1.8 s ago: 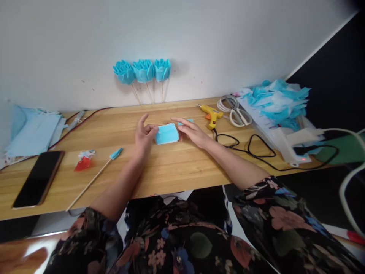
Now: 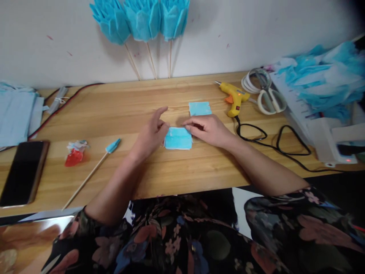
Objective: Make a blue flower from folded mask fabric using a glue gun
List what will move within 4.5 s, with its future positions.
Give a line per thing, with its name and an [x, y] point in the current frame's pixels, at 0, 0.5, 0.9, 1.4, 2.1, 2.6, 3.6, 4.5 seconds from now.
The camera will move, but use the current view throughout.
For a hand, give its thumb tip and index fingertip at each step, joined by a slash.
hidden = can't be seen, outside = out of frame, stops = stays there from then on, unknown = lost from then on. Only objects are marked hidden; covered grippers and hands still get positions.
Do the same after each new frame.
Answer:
stack of blue mask fabric: [178, 139] [177, 141] [186, 138] [183, 139] [183, 140] [176, 141] [179, 140] [175, 140]
left hand: [168, 125]/[169, 109] [168, 125]/[172, 124] [186, 144]/[185, 145] [180, 142]/[179, 147] [180, 139]/[178, 143] [173, 123]/[170, 128] [188, 148]/[188, 129] [136, 101]/[131, 94]
right hand: [185, 128]/[181, 129] [190, 122]/[183, 122] [191, 121]/[181, 118] [192, 119]/[183, 115] [193, 121]/[193, 127] [184, 138]/[200, 141] [182, 138]/[187, 141] [189, 123]/[185, 123]

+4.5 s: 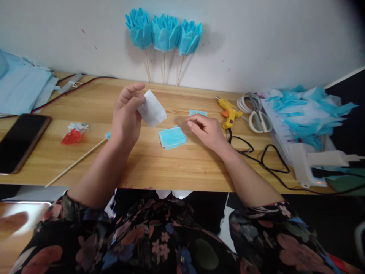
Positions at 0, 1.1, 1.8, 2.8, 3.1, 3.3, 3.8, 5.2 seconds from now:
stack of blue mask fabric: [172, 138] [179, 129] [177, 129] [177, 124] [174, 123] [171, 122] [170, 121] [180, 136]
blue mask fabric square: [152, 109] [162, 153] stops
white mask fabric square: hidden hidden hidden [201, 117] [213, 114] [218, 125] [188, 144] [188, 144]
left hand: [146, 94]/[142, 88] [167, 109]/[168, 109] [174, 124]/[170, 128] [165, 118]/[164, 122] [162, 117]/[161, 120] [162, 116]/[160, 120] [167, 110]/[161, 122] [175, 116]/[179, 116]
right hand: [187, 124]/[184, 125] [188, 123]/[191, 123] [194, 119]/[193, 119] [207, 110]/[210, 119] [222, 99]/[224, 113] [222, 108]/[227, 121] [192, 119]/[191, 125] [223, 102]/[218, 107]

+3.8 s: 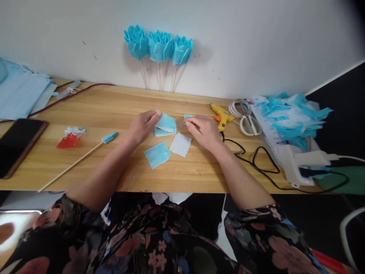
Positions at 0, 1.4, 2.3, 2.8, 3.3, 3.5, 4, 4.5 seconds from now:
stack of blue mask fabric: [165, 125] [176, 139] [174, 137] [176, 127] [174, 119] [171, 120] [171, 119] [192, 109]
blue mask fabric square: hidden [204, 111] [204, 149] stops
left hand: [162, 115]/[157, 126] [170, 120]/[174, 120] [167, 122]/[169, 127] [173, 125]/[171, 132] [173, 123]/[173, 127] [170, 120]/[168, 127] [168, 120]/[166, 126] [149, 109]/[150, 112]
right hand: [187, 122]/[186, 128] [213, 107]/[210, 112] [187, 128]/[185, 131] [183, 125]/[184, 126] [178, 125]/[174, 115] [178, 127]/[169, 118] [173, 118]/[174, 120] [194, 106]/[195, 108]

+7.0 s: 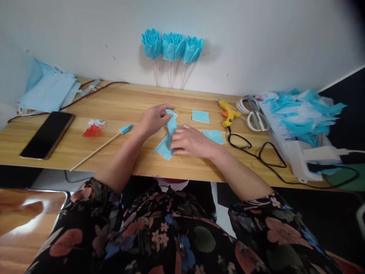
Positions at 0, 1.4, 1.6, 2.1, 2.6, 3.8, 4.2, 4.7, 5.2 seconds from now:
stack of blue mask fabric: [170, 140] [182, 125] [181, 128] [181, 125] [192, 109] [184, 107] [183, 108] [184, 107] [186, 107]
blue mask fabric square: [171, 119] hidden hidden hidden [169, 107] stops
left hand: [171, 116]/[175, 111] [177, 113]/[177, 110] [177, 113]/[177, 110] [176, 113]/[177, 108] [179, 107]/[181, 121] [181, 104]/[184, 103] [181, 109]/[182, 101] [184, 110]/[185, 103] [188, 109]/[186, 104]
right hand: [170, 152]/[174, 152] [190, 114]/[183, 111] [197, 110]/[189, 104] [187, 119]/[183, 108] [199, 106]/[197, 98] [192, 113]/[188, 115] [191, 114]/[190, 112] [192, 112]/[193, 115] [193, 112]/[195, 108]

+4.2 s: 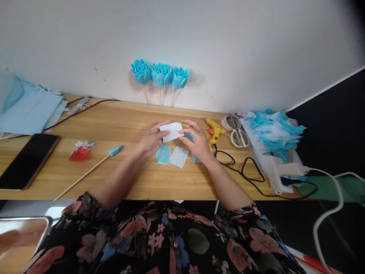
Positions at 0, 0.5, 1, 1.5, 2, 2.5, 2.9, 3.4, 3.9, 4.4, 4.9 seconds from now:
left hand: [171, 131]/[172, 123] [173, 133]/[174, 125] [176, 133]/[175, 125] [174, 137]/[176, 124] [175, 130]/[173, 118] [176, 133]/[173, 138] [176, 134]/[171, 140] [173, 133]/[171, 138] [174, 132]/[169, 138] [176, 133]/[170, 140] [177, 135]/[171, 143]
right hand: [180, 136]/[179, 134] [181, 134]/[181, 136] [182, 134]/[183, 130] [182, 133]/[181, 120] [179, 137]/[179, 124] [178, 136]/[178, 124] [182, 133]/[180, 124] [184, 132]/[182, 123] [181, 139]/[174, 134] [180, 135]/[180, 137] [181, 134]/[182, 135]

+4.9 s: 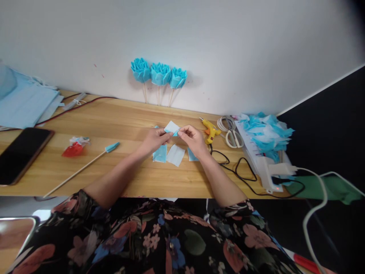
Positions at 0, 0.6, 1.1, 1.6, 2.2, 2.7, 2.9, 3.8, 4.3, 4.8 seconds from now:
stack of blue mask fabric: [172, 129] [174, 129] [176, 132] [177, 140] [175, 137] [175, 137] [174, 139] [174, 138] [177, 134] [177, 134]
right hand: [178, 132]/[179, 133] [176, 135]/[175, 122] [177, 133]/[176, 121] [177, 135]/[176, 134] [178, 133]/[177, 131] [179, 136]/[176, 135] [179, 137]/[175, 136] [175, 136]/[172, 127] [177, 135]/[176, 123] [177, 136]/[175, 123]

